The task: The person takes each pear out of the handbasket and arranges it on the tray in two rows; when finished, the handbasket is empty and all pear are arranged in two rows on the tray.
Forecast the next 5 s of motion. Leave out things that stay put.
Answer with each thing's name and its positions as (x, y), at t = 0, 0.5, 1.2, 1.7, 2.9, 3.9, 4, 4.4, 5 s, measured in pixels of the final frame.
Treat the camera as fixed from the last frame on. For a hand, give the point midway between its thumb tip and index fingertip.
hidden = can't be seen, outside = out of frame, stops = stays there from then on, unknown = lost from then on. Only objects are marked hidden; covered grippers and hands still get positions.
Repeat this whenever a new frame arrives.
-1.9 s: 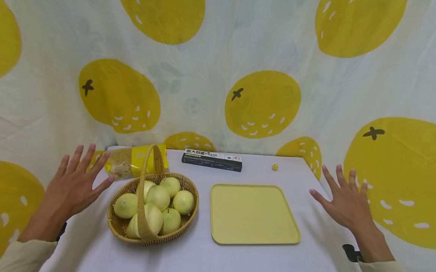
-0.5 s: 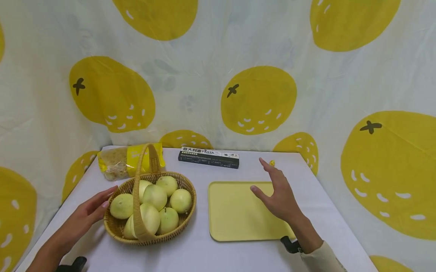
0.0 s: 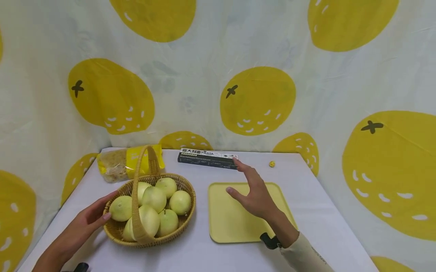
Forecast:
pale yellow pear: (154, 199) (154, 199) (154, 199) (154, 199) (157, 196) (195, 180) (203, 180) (218, 183) (219, 193)
right hand: (234, 176) (205, 180) (177, 187) (161, 191) (158, 197) (201, 179) (209, 178) (223, 182) (224, 190)

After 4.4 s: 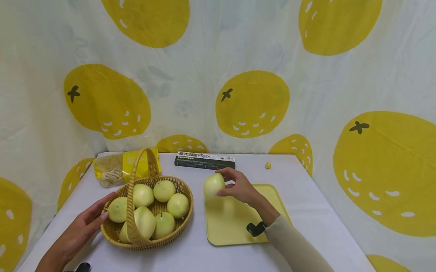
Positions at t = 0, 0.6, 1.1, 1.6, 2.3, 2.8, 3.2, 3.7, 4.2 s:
pale yellow pear: (214, 185) (215, 195) (214, 193) (217, 193) (244, 209) hidden hidden hidden (233, 199)
right hand: (219, 184) (221, 192) (220, 187) (224, 185) (222, 178) (217, 178) (205, 183) (205, 187) (228, 199)

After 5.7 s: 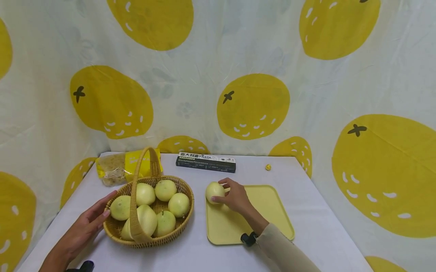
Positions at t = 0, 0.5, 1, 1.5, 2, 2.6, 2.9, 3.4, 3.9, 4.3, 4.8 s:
yellow-green pear with stem: (166, 223) (166, 223) (166, 223) (166, 223) (165, 223) (164, 217) (167, 210) (180, 199) (202, 189) (223, 185) (236, 189)
right hand: (219, 192) (221, 190) (202, 190) (174, 210) (164, 214) (167, 206) (171, 198) (186, 186) (209, 176) (232, 172) (246, 176)

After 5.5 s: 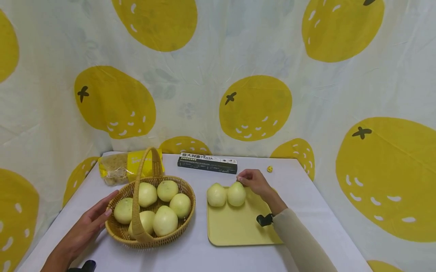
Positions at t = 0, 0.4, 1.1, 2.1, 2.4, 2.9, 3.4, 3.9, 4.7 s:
right hand: (242, 180) (239, 180) (239, 181) (249, 191) (248, 192) (244, 192) (248, 184) (232, 180) (188, 204)

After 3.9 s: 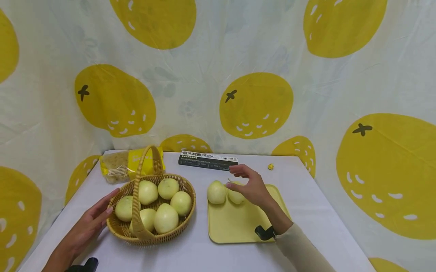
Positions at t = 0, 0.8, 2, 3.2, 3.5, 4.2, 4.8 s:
oblong pale yellow pear: (166, 218) (166, 218) (165, 220) (167, 214) (170, 209) (193, 192) (228, 181)
right hand: (232, 178) (188, 202) (163, 219) (167, 213) (172, 206) (197, 190) (234, 177)

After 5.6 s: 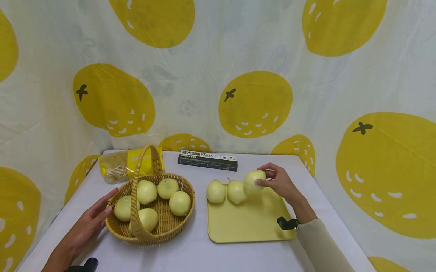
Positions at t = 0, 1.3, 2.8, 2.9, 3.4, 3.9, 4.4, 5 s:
right hand: (261, 177) (260, 183) (261, 181) (260, 178) (244, 174) (219, 180) (194, 190) (180, 201)

